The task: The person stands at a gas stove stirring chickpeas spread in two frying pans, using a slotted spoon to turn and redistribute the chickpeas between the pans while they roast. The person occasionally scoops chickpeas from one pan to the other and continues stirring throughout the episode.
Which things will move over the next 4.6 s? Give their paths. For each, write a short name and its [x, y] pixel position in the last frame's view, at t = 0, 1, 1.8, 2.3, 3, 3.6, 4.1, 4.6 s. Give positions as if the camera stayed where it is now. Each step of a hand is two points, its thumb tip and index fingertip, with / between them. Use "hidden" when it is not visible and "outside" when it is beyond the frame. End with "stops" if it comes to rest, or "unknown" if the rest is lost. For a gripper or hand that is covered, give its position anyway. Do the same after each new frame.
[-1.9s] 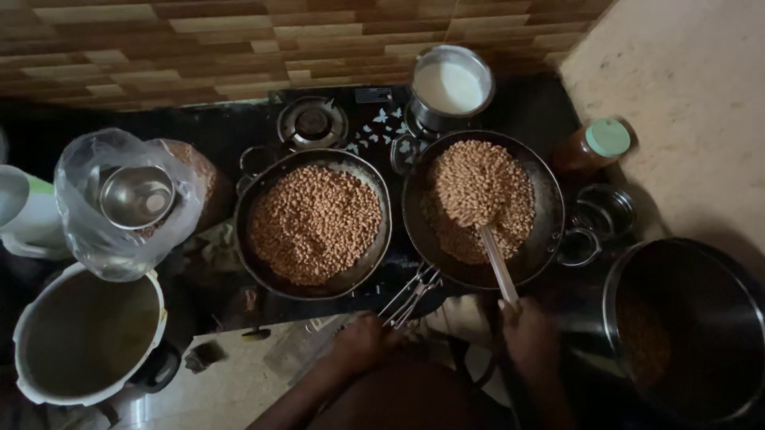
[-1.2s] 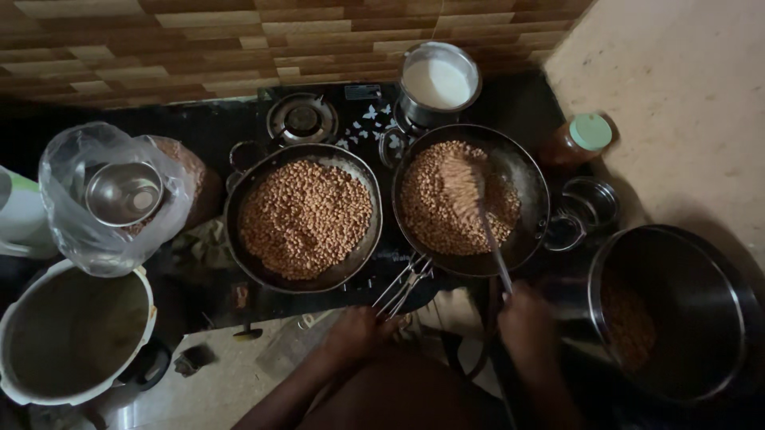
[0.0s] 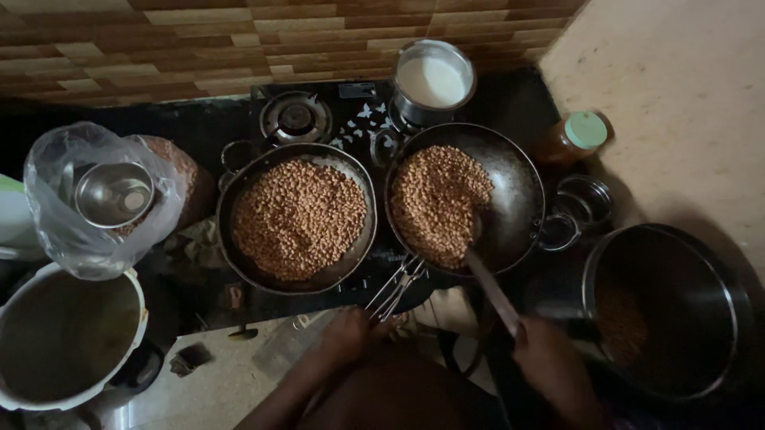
metal slotted spoon: [480, 270] [477, 229] [494, 236] [522, 233] [514, 243] [512, 242] [497, 218] [572, 233]
steel pan-gripping tongs: [393, 290] [415, 282] [415, 282] [412, 284] stops
left hand: [398, 322]/[375, 315] [417, 320]/[397, 310] [419, 319]/[406, 314] [415, 326]/[401, 315] [417, 319]/[399, 317] [411, 322]/[391, 311] [418, 321]/[394, 313] [411, 323]/[393, 322]
right hand: [512, 345]/[513, 346] [497, 280]/[490, 295] [523, 279]/[537, 297] [532, 304]/[549, 312] [594, 327]/[570, 308] [564, 312]/[556, 305] [535, 295]/[528, 259] [636, 331]/[636, 314]

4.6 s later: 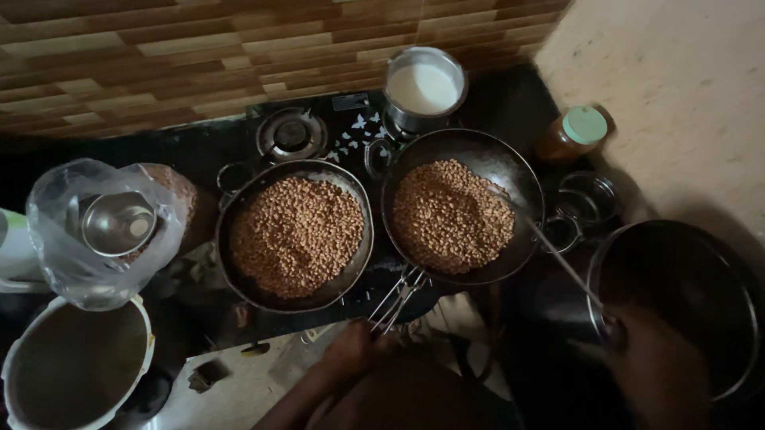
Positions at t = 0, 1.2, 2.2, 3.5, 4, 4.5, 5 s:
metal slotted spoon: [545, 241] [491, 244] [530, 250] [468, 255] [491, 273] [493, 250] [488, 236]
left hand: [395, 336]/[379, 336] [401, 333]/[388, 328] [396, 343]/[404, 325] [403, 337]/[377, 340] [400, 343]/[403, 326] [403, 336]/[383, 344] [397, 343]/[404, 327]
right hand: [610, 335]/[611, 318] [522, 332]/[519, 329] [578, 332]/[585, 333] [505, 308]/[489, 326] [528, 317]/[540, 323] [506, 313]/[514, 325] [511, 286]/[506, 306]

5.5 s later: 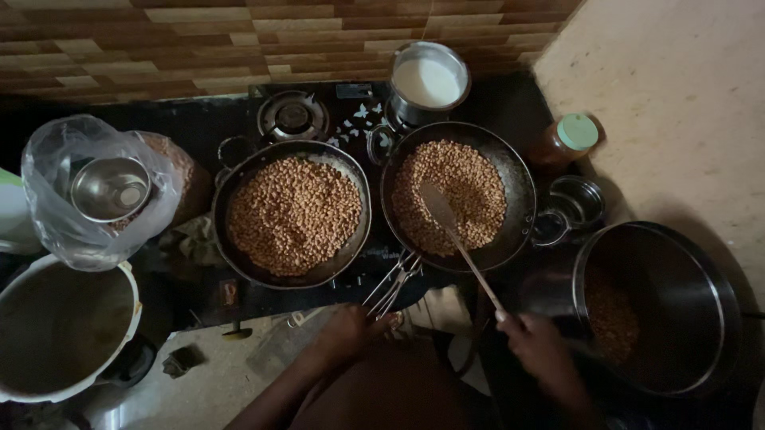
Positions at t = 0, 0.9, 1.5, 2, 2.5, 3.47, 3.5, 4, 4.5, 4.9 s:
metal slotted spoon: [465, 254] [477, 229] [419, 238] [394, 227] [385, 234] [378, 232] [378, 232] [376, 239] [379, 248] [379, 248]
steel pan-gripping tongs: [391, 287] [371, 329] [301, 356] [289, 335] [264, 335] [259, 323] [260, 322] [264, 316] stops
left hand: [392, 319]/[373, 330] [349, 383]/[364, 343] [296, 420]/[311, 387] [289, 387]/[297, 365] [268, 395]/[277, 372] [259, 366]/[253, 367] [259, 366]/[254, 367] [269, 341]/[253, 368] stops
right hand: [503, 318]/[503, 341] [525, 323]/[522, 336] [483, 324]/[479, 332] [456, 298]/[456, 290] [450, 298]/[454, 300] [445, 296]/[449, 291] [445, 297]/[448, 292] [444, 303]/[447, 297] [443, 314]/[449, 308] [439, 314]/[447, 308]

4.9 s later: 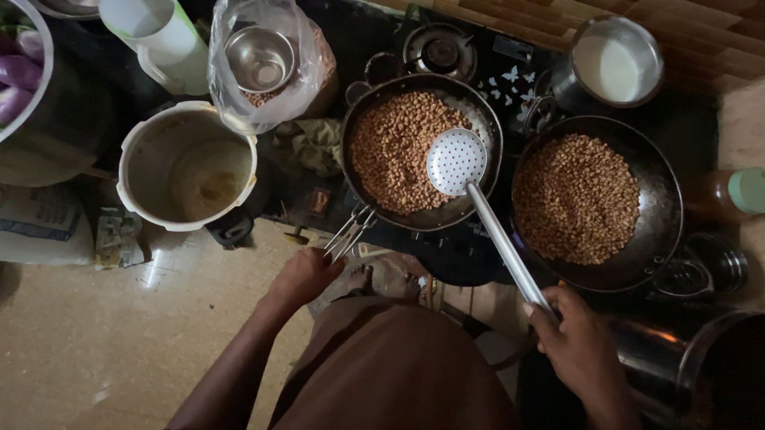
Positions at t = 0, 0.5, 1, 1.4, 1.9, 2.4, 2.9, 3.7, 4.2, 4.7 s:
metal slotted spoon: [489, 220] [491, 223] [492, 222] [490, 221] [507, 208] [514, 181] [520, 179] [480, 203] [472, 228] [444, 214]
right hand: [528, 308]/[536, 306] [529, 310]/[538, 307] [529, 310]/[537, 306] [524, 307]/[537, 307] [549, 304]/[556, 293] [554, 256]/[557, 253] [572, 251]/[575, 251] [504, 280]/[511, 270] [509, 297]/[512, 290] [475, 286]/[451, 295]

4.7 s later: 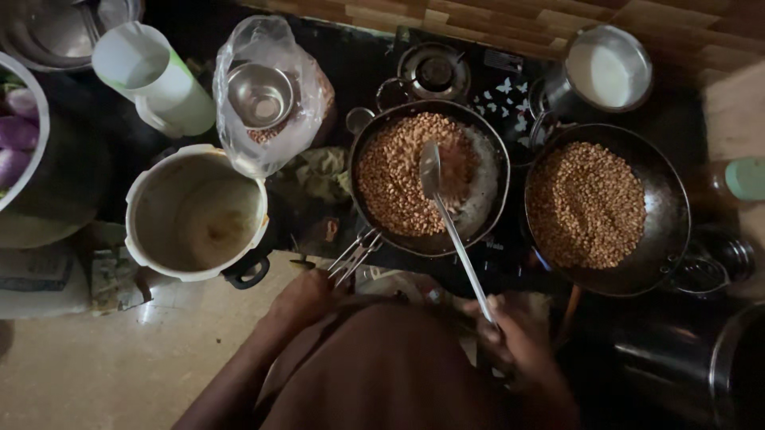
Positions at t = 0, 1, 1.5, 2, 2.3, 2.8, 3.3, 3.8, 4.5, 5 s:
metal slotted spoon: [452, 233] [474, 235] [492, 214] [434, 236] [468, 222] [500, 230] [482, 214] [452, 246] [520, 203] [445, 245]
right hand: [491, 302]/[467, 312] [507, 290]/[523, 295] [517, 293]/[531, 286] [478, 295]/[485, 300] [501, 286]/[503, 287] [562, 314]/[567, 310] [539, 284]/[544, 275] [488, 298]/[483, 301] [541, 311]/[555, 298] [485, 294]/[484, 301]

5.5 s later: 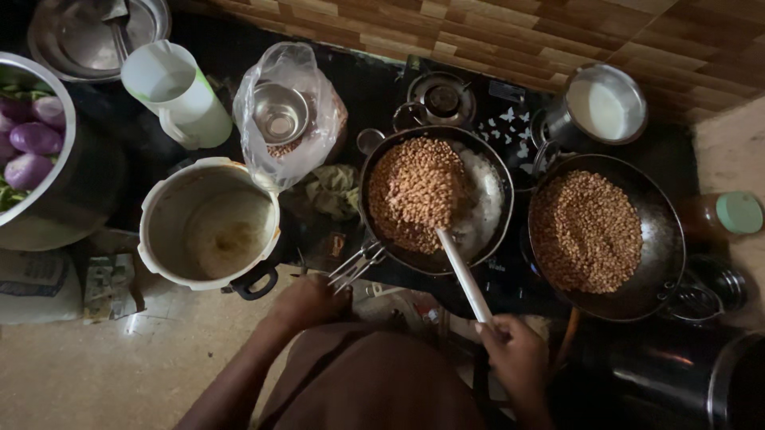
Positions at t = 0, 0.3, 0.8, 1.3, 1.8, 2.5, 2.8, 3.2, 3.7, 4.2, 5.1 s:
metal slotted spoon: [454, 257] [476, 250] [502, 264] [443, 267] [416, 259] [432, 272] [468, 242] [491, 231] [472, 225] [482, 249] [453, 240]
right hand: [479, 327]/[488, 325] [499, 333]/[508, 328] [534, 355]/[537, 343] [462, 313]/[459, 313] [460, 327]/[450, 329] [493, 337]/[485, 343] [489, 299]/[501, 300] [511, 317]/[520, 314] [533, 298]/[512, 262] [517, 300]/[510, 279] [485, 292]/[481, 288]

